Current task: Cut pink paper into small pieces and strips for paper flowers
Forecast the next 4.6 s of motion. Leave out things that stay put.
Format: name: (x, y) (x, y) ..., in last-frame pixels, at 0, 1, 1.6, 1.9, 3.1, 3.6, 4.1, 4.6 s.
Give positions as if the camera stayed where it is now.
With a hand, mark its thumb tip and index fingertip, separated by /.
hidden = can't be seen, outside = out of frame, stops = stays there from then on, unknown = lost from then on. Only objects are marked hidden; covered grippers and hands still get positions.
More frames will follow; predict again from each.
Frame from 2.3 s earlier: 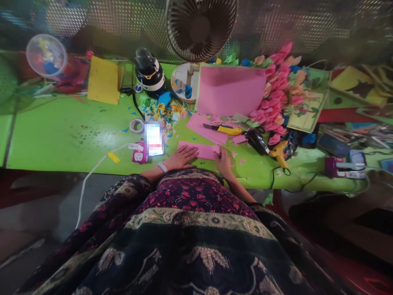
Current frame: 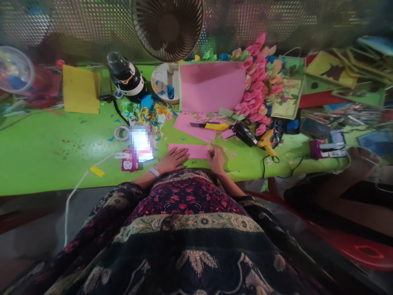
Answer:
folded pink paper strip: (190, 151) (190, 149) (189, 150) (186, 143) stops
left hand: (184, 166)/(189, 155) (184, 168)/(189, 156) (177, 167)/(181, 151) (175, 164)/(175, 146) (173, 163)/(175, 147) (188, 147)/(183, 152) (186, 149)/(179, 153) (170, 141)/(167, 140)
right hand: (209, 152)/(209, 145) (182, 168)/(182, 153) (199, 165)/(199, 151) (197, 158)/(198, 145) (209, 151)/(215, 152) (192, 149)/(195, 151) stops

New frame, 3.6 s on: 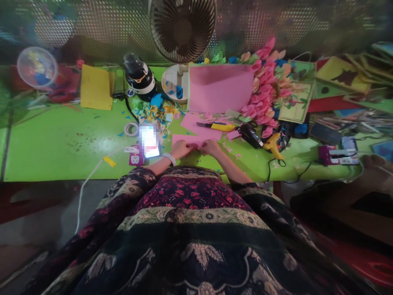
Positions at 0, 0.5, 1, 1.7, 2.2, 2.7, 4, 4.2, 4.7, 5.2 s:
yellow utility knife: (217, 126) (217, 126) (217, 126) (223, 126) (228, 154) (226, 154) (227, 153) (227, 153) (223, 152) (223, 152)
left hand: (194, 146)/(188, 151) (191, 149)/(184, 152) (176, 140)/(173, 139) (194, 157)/(196, 143) stops
right hand: (197, 149)/(200, 151) (196, 150)/(200, 152) (197, 149)/(199, 151) (222, 130)/(219, 128) (226, 153)/(231, 158) (223, 153)/(228, 156) (223, 153)/(229, 154) (221, 153)/(227, 154) (217, 151)/(221, 150) (217, 151)/(220, 150)

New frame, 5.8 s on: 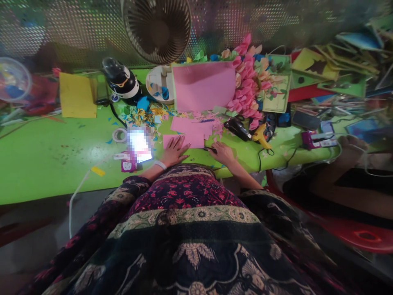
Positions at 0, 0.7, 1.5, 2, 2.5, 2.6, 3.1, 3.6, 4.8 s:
yellow utility knife: (214, 150) (209, 151) (207, 148) (201, 148) (196, 150) (197, 150) (200, 151) (195, 151) (186, 151)
right hand: (208, 149)/(210, 148) (204, 150)/(205, 149) (206, 151)/(205, 147) (200, 150)/(199, 146) (196, 152)/(194, 148) (196, 152)/(194, 149) (200, 152)/(198, 149) (194, 152)/(192, 149) (186, 154)/(185, 150)

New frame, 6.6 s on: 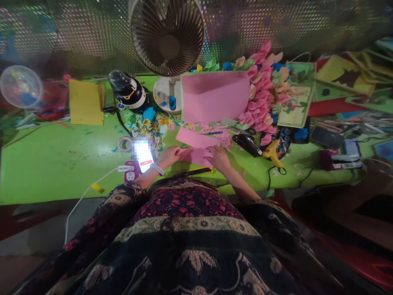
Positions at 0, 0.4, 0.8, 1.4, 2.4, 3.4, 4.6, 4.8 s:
folded pink paper strip: (195, 157) (191, 159) (185, 157) (200, 146) (203, 140) (203, 140) hidden hidden
large pink paper sheet: (215, 97) (215, 97) (215, 97) (215, 97) (215, 97) (242, 67) (194, 136) (191, 138)
left hand: (181, 156)/(179, 158) (181, 161)/(183, 158) (181, 163)/(187, 154) (183, 145)/(184, 130) (188, 143)/(191, 132) (186, 144)/(187, 129) (181, 145)/(183, 147) (183, 146)/(184, 148)
right hand: (204, 157)/(205, 149) (202, 160)/(201, 157) (198, 162)/(195, 152) (205, 148)/(208, 149) (229, 108)/(237, 98) (261, 95)/(263, 101) (233, 118)/(239, 110) (230, 102)/(235, 98)

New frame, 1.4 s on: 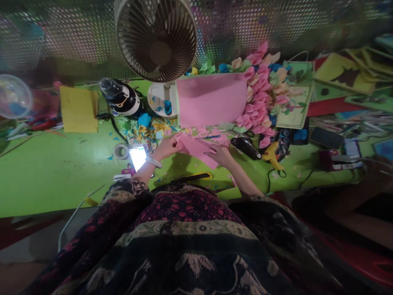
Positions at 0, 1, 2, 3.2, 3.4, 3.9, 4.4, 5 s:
large pink paper sheet: (211, 99) (212, 100) (239, 70) (191, 141) (188, 143) (184, 136) (181, 143) (187, 150)
light green paper sheet: hidden hidden (208, 105) (208, 105) (209, 99) (200, 90) (229, 70) (222, 85)
left hand: (181, 150)/(181, 135) (186, 148)/(189, 136) (183, 149)/(184, 134) (179, 150)/(180, 152) (180, 151)/(181, 153) (181, 152)/(180, 154) (177, 159)/(175, 163) (178, 163)/(177, 164)
right hand: (203, 153)/(206, 153) (226, 111)/(234, 100) (259, 98)/(261, 104) (230, 121)/(236, 113) (227, 105)/(233, 100) (221, 104)/(219, 105) (248, 85)/(260, 69) (207, 160)/(199, 145)

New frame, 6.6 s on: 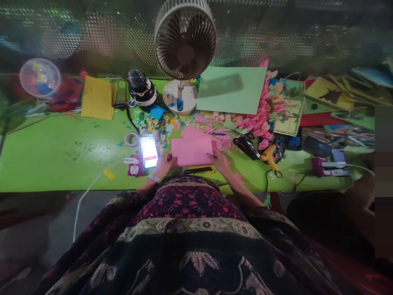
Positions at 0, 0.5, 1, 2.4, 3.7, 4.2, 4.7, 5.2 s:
left hand: (176, 158)/(173, 159) (175, 155)/(172, 158) (175, 155)/(173, 157) (173, 154)/(171, 157) (183, 154)/(185, 150) (184, 161)/(184, 151) (186, 160)/(183, 150) (182, 159)/(182, 151)
right hand: (205, 152)/(213, 157) (208, 152)/(210, 157) (208, 152)/(210, 157) (208, 152)/(210, 156) (205, 150)/(202, 148) (192, 163)/(193, 156) stops

